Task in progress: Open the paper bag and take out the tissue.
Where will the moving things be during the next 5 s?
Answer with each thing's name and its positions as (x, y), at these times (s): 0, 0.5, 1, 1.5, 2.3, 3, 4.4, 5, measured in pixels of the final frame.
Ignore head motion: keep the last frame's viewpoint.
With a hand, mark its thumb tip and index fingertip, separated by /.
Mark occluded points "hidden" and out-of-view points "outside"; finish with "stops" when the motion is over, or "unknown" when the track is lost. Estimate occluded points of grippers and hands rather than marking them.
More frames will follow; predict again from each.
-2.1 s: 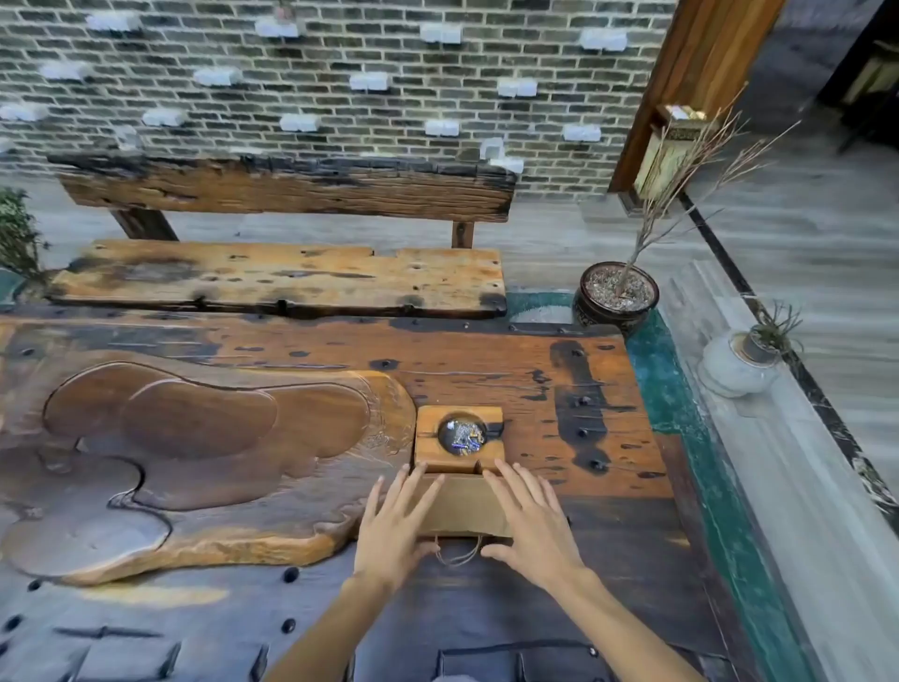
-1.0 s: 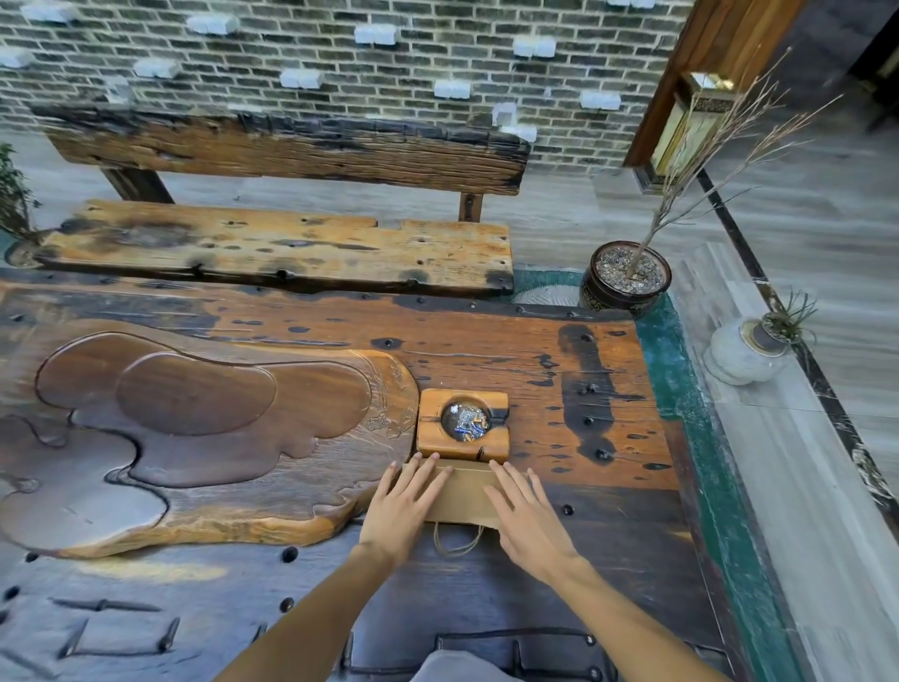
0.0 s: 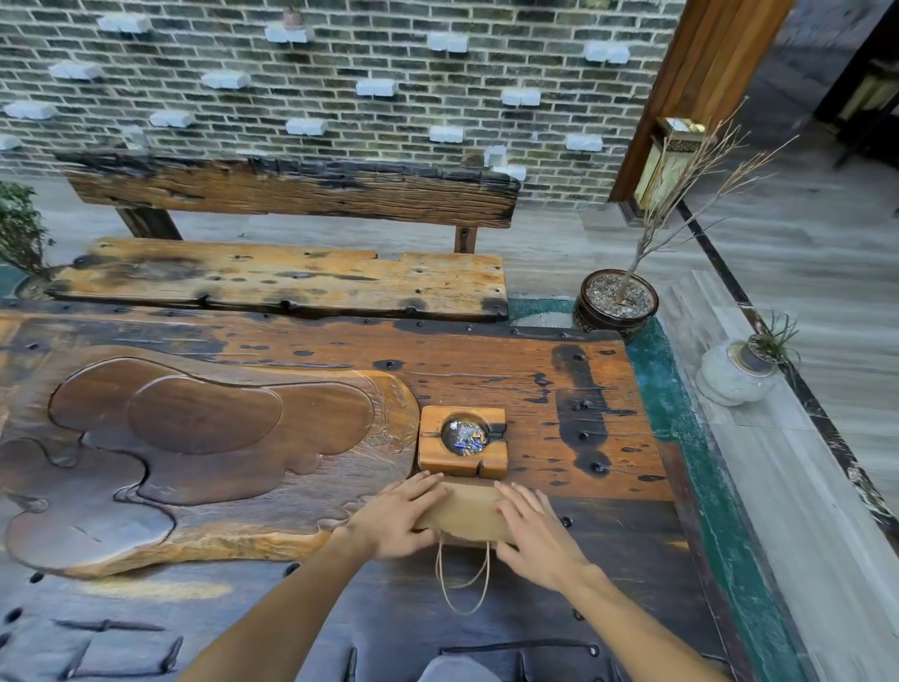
brown paper bag: (465, 513) (469, 534) (477, 541) (473, 545) (483, 528) (490, 523) (489, 523) (506, 550)
white tissue: hidden hidden (465, 529) (465, 529) (465, 529) (476, 530) (474, 533) (506, 522)
left hand: (439, 530)/(449, 481) (447, 481)/(427, 458) (410, 512)/(407, 465) (402, 506)/(404, 464) (401, 513)/(413, 463) (407, 507)/(419, 462) (433, 507)/(415, 462) (471, 461)/(460, 415)
right hand: (500, 543)/(494, 509) (502, 488)/(507, 504) (503, 481)/(505, 493) (530, 551)/(536, 537) (521, 562)/(505, 516) (531, 563)/(504, 527) (520, 524)/(520, 528) (532, 495)/(559, 494)

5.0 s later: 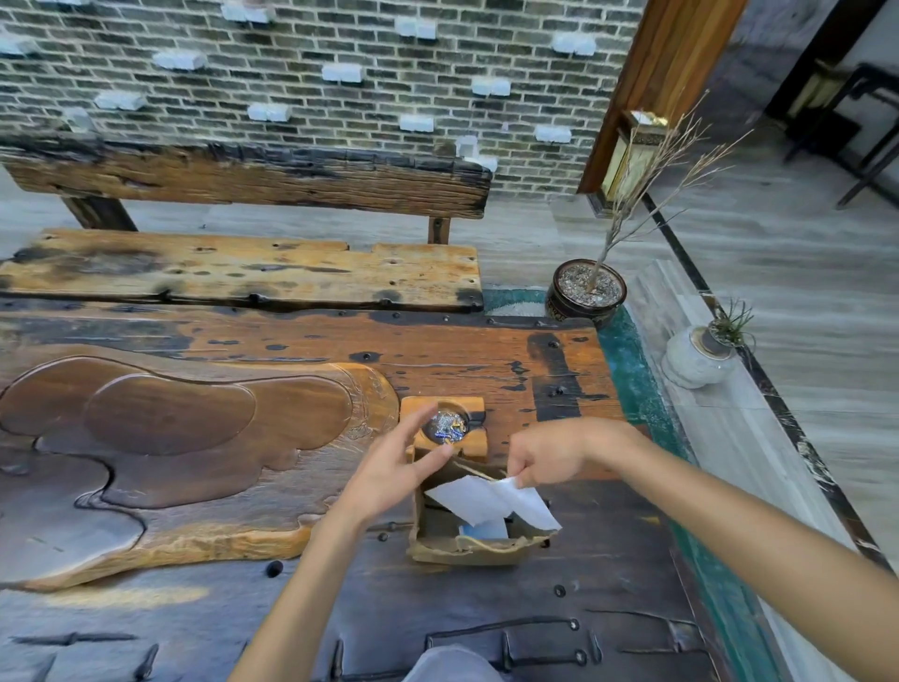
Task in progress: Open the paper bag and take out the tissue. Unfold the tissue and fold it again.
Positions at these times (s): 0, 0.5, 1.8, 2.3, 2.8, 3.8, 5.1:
white tissue: (493, 502) (514, 459) (537, 362) (540, 348) (541, 354) (543, 345) (561, 325)
left hand: (455, 446)/(442, 403) (510, 432)/(502, 447) (501, 330)/(511, 313) (497, 322)/(512, 313) (479, 307)/(493, 311) (455, 302)/(490, 305) (488, 242)/(507, 279)
right hand: (514, 477)/(541, 475) (519, 392)/(530, 412) (527, 310)/(514, 308) (540, 337)/(530, 331) (571, 323)/(565, 317) (568, 300)/(552, 315) (615, 253)/(578, 276)

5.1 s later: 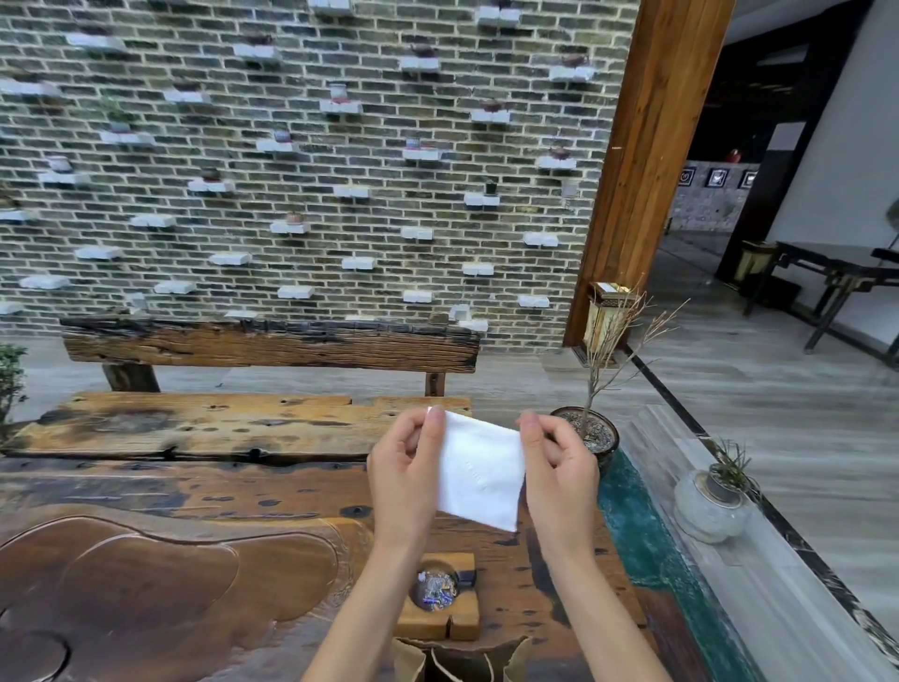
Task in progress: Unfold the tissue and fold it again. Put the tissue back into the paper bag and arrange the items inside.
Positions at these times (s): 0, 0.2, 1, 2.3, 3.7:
white tissue: (479, 470) (482, 491) (499, 477) (511, 504) (511, 675)
left hand: (438, 407)/(454, 434) (484, 415)/(483, 442) (480, 429)/(491, 454) (434, 445)/(464, 464) outside/(414, 621)
right hand: (529, 414)/(511, 430) (507, 434)/(495, 450) (519, 431)/(501, 459) (514, 470)/(483, 467) (495, 654)/(499, 671)

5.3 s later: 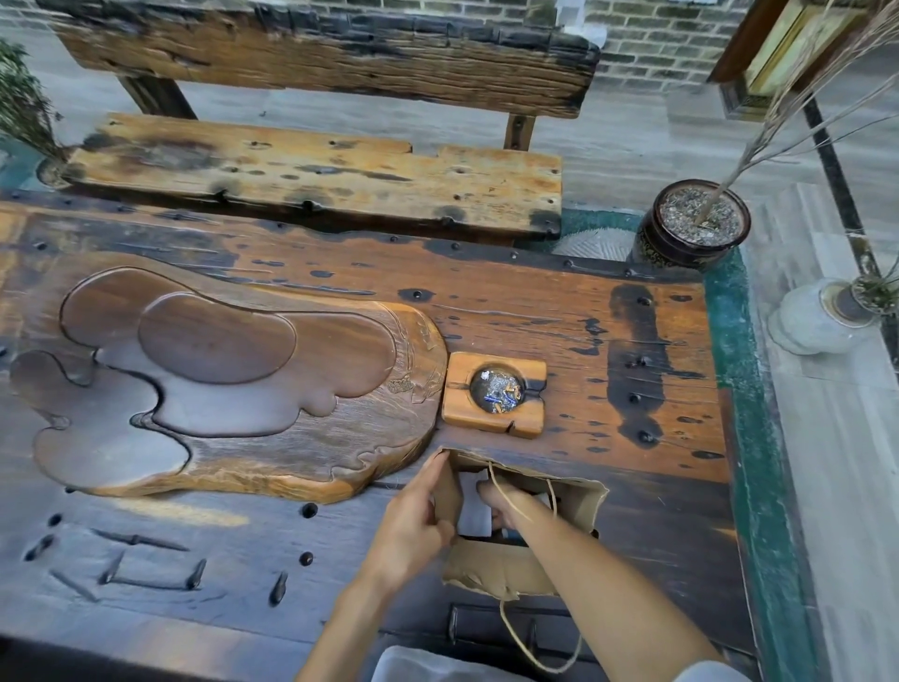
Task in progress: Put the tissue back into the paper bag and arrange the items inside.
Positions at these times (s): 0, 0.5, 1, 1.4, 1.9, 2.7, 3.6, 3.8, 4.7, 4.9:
brown paper bag: (511, 534) (518, 536) (529, 531) (535, 528) (540, 533) (556, 546) (553, 538) (554, 536) (569, 549) (567, 562)
white tissue: (475, 506) (476, 511) (506, 508) stops
blue and white paper cup: (511, 534) (511, 534) (525, 530) (535, 525) (531, 520) (543, 522) (552, 506) (552, 505) (557, 520) (561, 529)
left hand: (437, 530)/(443, 451) (441, 536)/(445, 455) (449, 532)/(446, 453) (448, 528)/(445, 452) (449, 533)/(450, 454) (456, 534)/(463, 456) (455, 529)/(463, 451) (456, 528)/(463, 451) (509, 536)/(512, 462) (501, 535)/(510, 466)
right hand: (477, 482)/(473, 492) (472, 476)/(470, 492) (501, 497)/(527, 493) (526, 517)/(551, 506) (536, 513)/(551, 520) (559, 532)/(568, 517) (563, 506)/(562, 502) (559, 509)/(557, 504) (553, 505)/(584, 498) (557, 509)/(576, 524)

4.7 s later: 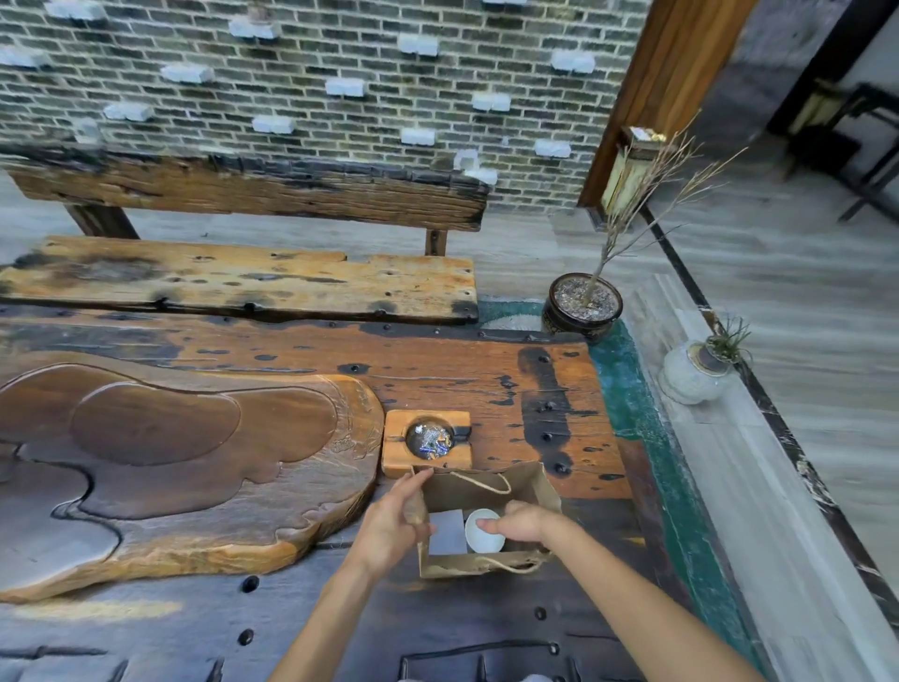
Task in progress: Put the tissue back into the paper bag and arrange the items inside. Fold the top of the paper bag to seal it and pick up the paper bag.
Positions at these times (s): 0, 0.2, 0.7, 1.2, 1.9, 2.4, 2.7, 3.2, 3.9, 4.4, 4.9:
brown paper bag: (486, 529) (484, 536) (489, 546) (489, 546) (489, 546) (486, 540) (484, 550) (476, 555) (467, 535) (467, 530) (488, 524)
left hand: (439, 530)/(436, 468) (431, 528)/(433, 467) (425, 482)/(427, 467) (415, 455)/(422, 450) (401, 479)/(427, 505) (400, 480)/(428, 512) (420, 490)/(435, 513) (419, 544)/(422, 522) (444, 536)/(455, 521) (451, 527)/(450, 531) (398, 543)/(396, 545)
right hand: (477, 513)/(507, 511) (478, 508)/(498, 528) (500, 486)/(507, 488) (543, 445)/(540, 450) (555, 459)/(563, 485) (543, 474)/(540, 510) (529, 480)/(529, 515) (511, 552)/(514, 527) (478, 527)/(476, 521) (480, 524)/(495, 534) (524, 531)/(519, 525)

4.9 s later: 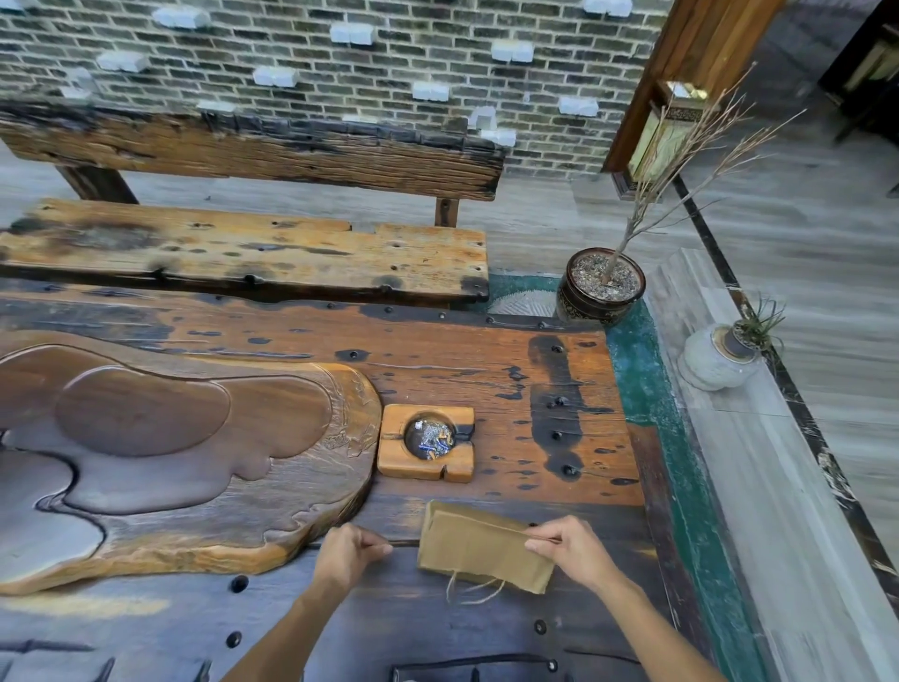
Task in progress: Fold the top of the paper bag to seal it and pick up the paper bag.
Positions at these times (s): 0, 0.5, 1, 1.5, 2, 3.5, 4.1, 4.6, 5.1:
brown paper bag: (486, 548) (479, 556) (478, 556) (492, 499) (550, 354) hidden hidden hidden hidden
left hand: (390, 556)/(387, 562) (454, 553)/(454, 545) (442, 553)/(439, 554) (442, 460)/(439, 468) (423, 250)/(431, 260) unknown
right hand: (526, 549)/(521, 542) (512, 551)/(508, 543) (537, 559)/(533, 557) (554, 469)/(565, 482) (643, 283)/(649, 300) unknown

